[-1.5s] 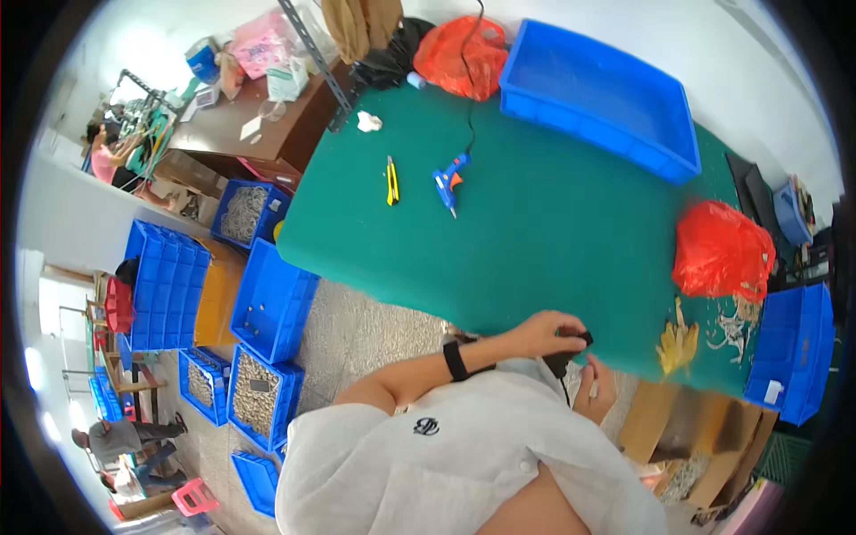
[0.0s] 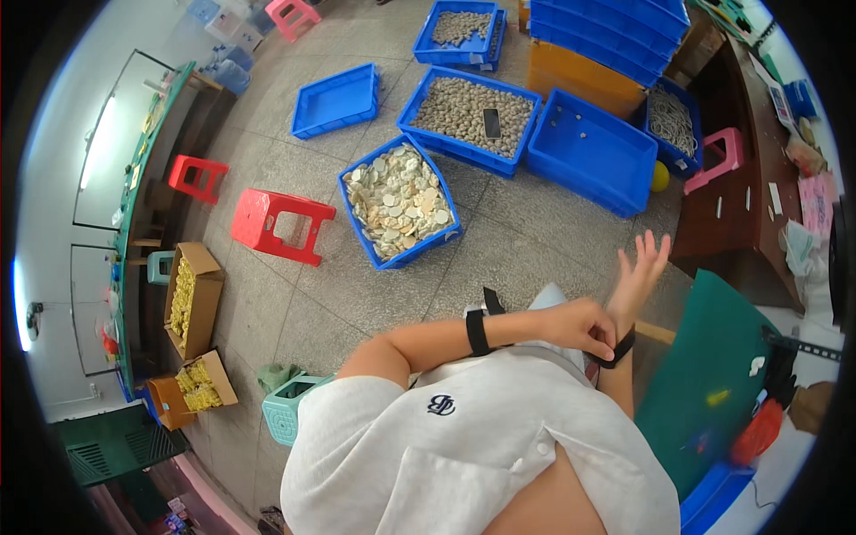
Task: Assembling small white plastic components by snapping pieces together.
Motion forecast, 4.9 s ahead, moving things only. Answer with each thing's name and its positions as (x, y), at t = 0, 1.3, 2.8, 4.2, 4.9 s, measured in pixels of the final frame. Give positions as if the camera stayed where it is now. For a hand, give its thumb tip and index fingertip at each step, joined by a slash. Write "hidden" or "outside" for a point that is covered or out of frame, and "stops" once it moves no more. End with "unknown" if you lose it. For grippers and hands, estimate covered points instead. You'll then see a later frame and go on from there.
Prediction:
left hand: (609, 357)/(610, 351) (540, 47)/(548, 62) (385, 4)/(388, 11) outside outside
right hand: (655, 250)/(663, 238) outside/(489, 2) outside outside outside

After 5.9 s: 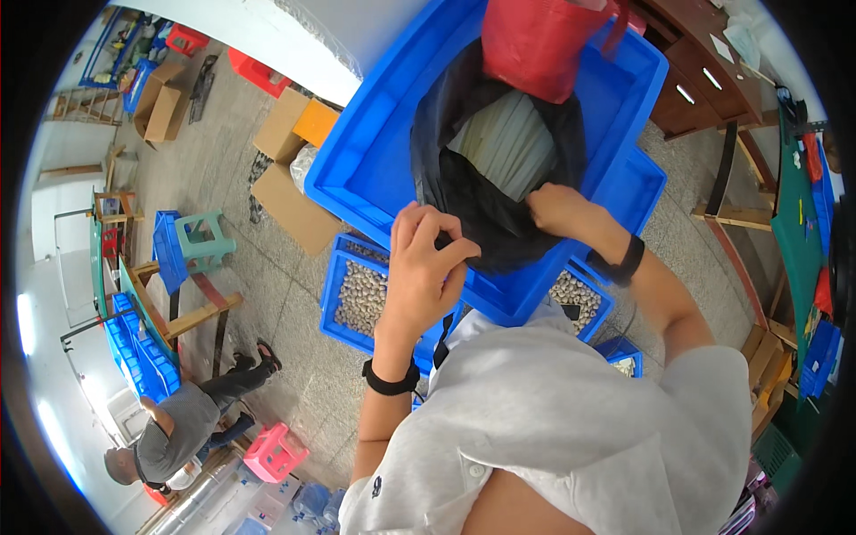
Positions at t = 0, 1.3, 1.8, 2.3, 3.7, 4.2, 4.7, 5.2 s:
black plastic bag: (495, 167) (503, 168) (497, 176) (492, 169) (484, 182) hidden hidden hidden
bunch of translucent glue sticks: hidden (586, 131) (598, 120) (512, 207) (512, 207) hidden hidden hidden
left hand: (453, 260)/(467, 251) (451, 264)/(465, 254) (453, 266)/(466, 257) (461, 275)/(473, 271) (372, 328)/(375, 313) (380, 410)/(374, 404) (451, 392)/(448, 387) (440, 370)/(438, 365)
right hand: (545, 217)/(533, 207) (594, 88)/(581, 93) (573, 112)/(561, 101) (565, 82)/(566, 49) (473, 371)/(457, 365) (474, 342)/(472, 337) (497, 330)/(494, 327) (590, 334)/(591, 333)

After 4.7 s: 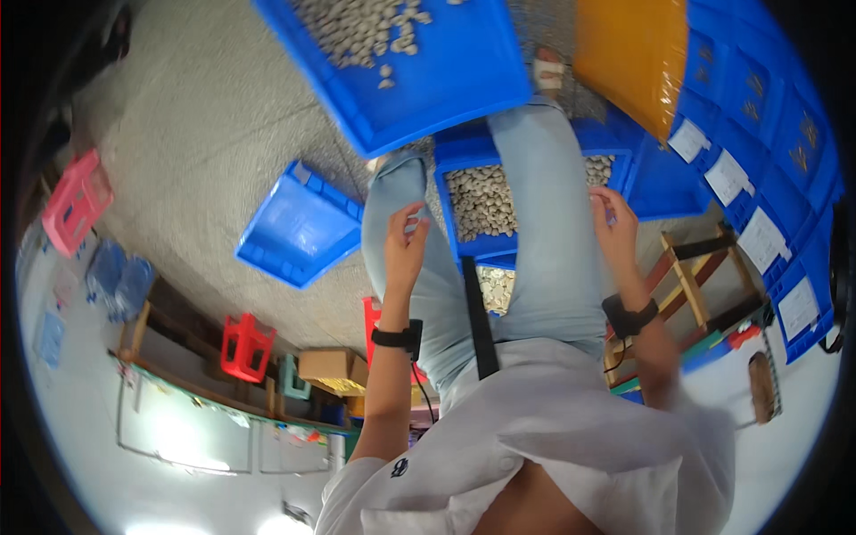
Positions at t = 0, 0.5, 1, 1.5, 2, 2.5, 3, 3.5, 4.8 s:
left hand: (425, 221)/(419, 206) (417, 165)/(416, 153) (428, 163)/(431, 155) (371, 175)/(369, 157) (411, 245)/(405, 228) (449, 305)/(453, 295) (476, 266)/(481, 256) (474, 252)/(475, 239) (484, 115)/(470, 99)
right hand: (596, 202)/(593, 193) (586, 255)/(584, 254) (641, 186)/(658, 175) (630, 160)/(653, 145) (561, 186)/(595, 157) (638, 207)/(641, 202) (588, 206)/(589, 204) (575, 215)/(580, 218) (610, 222)/(607, 216)

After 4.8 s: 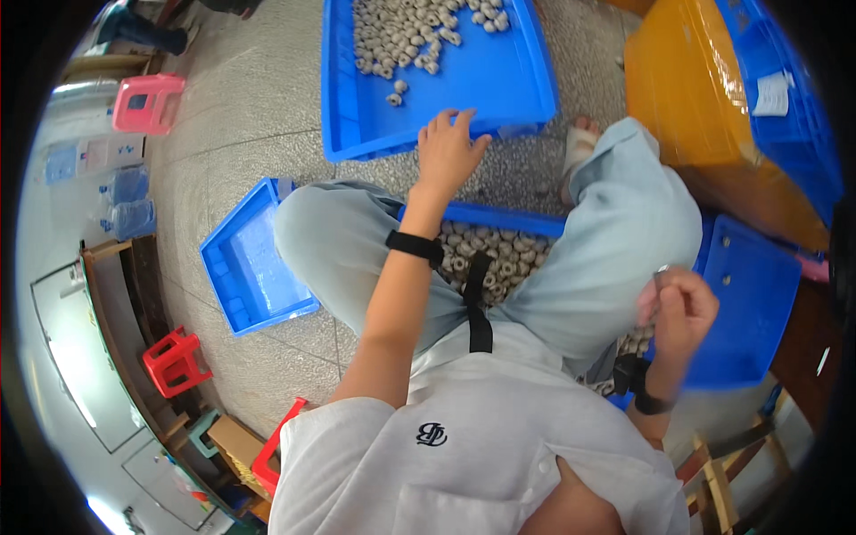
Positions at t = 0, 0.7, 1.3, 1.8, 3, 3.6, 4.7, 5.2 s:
small flat metal blade: (661, 274) (642, 243) (649, 219) (654, 198) hidden hidden (580, 185) (590, 191)
left hand: (485, 143)/(472, 117) (347, 200)/(340, 183) (365, 199)/(339, 176) (352, 206)/(326, 176) (365, 204)/(339, 177) (366, 197)/(341, 172) (353, 168)/(353, 169) (375, 217)/(369, 199)
right hand: (668, 289)/(661, 282) (654, 247)/(644, 246) (648, 225)/(637, 222) (663, 209)/(649, 202) (662, 200)/(659, 197) (651, 191)/(647, 188) (591, 210)/(595, 196) (588, 222)/(591, 218)

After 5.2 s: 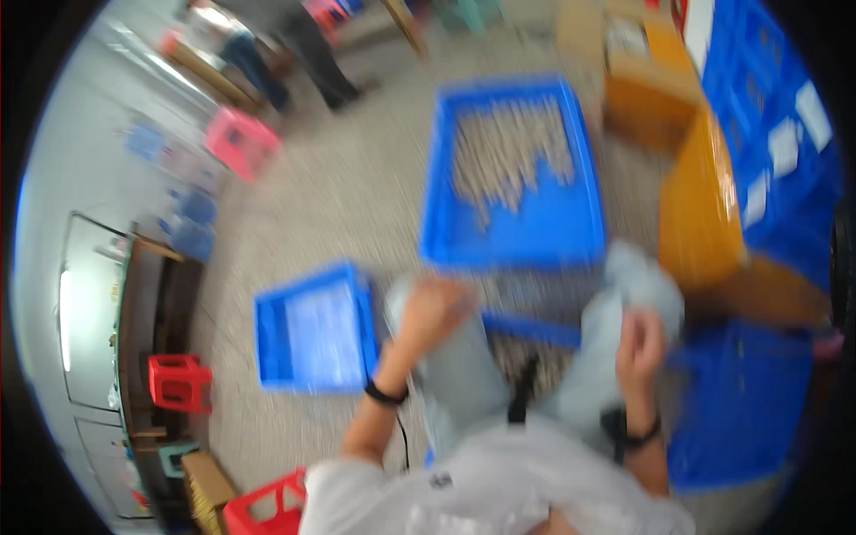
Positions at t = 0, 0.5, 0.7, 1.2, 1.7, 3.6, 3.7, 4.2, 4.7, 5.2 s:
small flat metal blade: (631, 296) (637, 301) (626, 306) (619, 296) (698, 320) hidden hidden hidden hidden (693, 381)
left hand: (467, 308)/(464, 293) (483, 330)/(473, 326) (492, 331)/(480, 327) (465, 291)/(459, 277) (463, 295)/(460, 286) (448, 506)/(449, 501) (446, 527)/(447, 522) outside (422, 488)/(423, 491) (423, 447)/(430, 446)
right hand: (628, 318)/(630, 315) (639, 315)/(640, 314) (632, 320)/(634, 322) (625, 311)/(627, 310) (693, 329)/(694, 324) (714, 443)/(715, 444) (719, 460)/(721, 461) (734, 529)/(734, 532) (698, 446)/(696, 451) (699, 386)/(699, 387)

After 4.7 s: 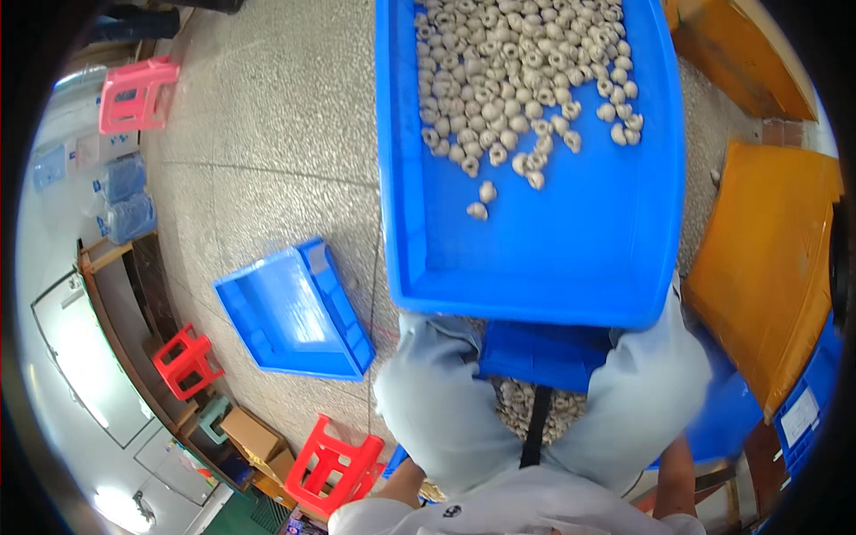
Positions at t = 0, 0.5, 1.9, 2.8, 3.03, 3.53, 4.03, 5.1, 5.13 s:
small flat metal blade: hidden (685, 384) hidden (143, 298) (150, 313) outside outside hidden hidden
left hand: (434, 472)/(435, 468) (432, 473)/(436, 459) (375, 500)/(388, 492) (298, 523)/(319, 510) (273, 498)/(285, 483) (228, 451)/(236, 440) (286, 508)/(297, 492) (401, 502)/(362, 463) (396, 498)/(353, 461)
right hand: (671, 421)/(669, 424) (687, 392)/(687, 392) unknown

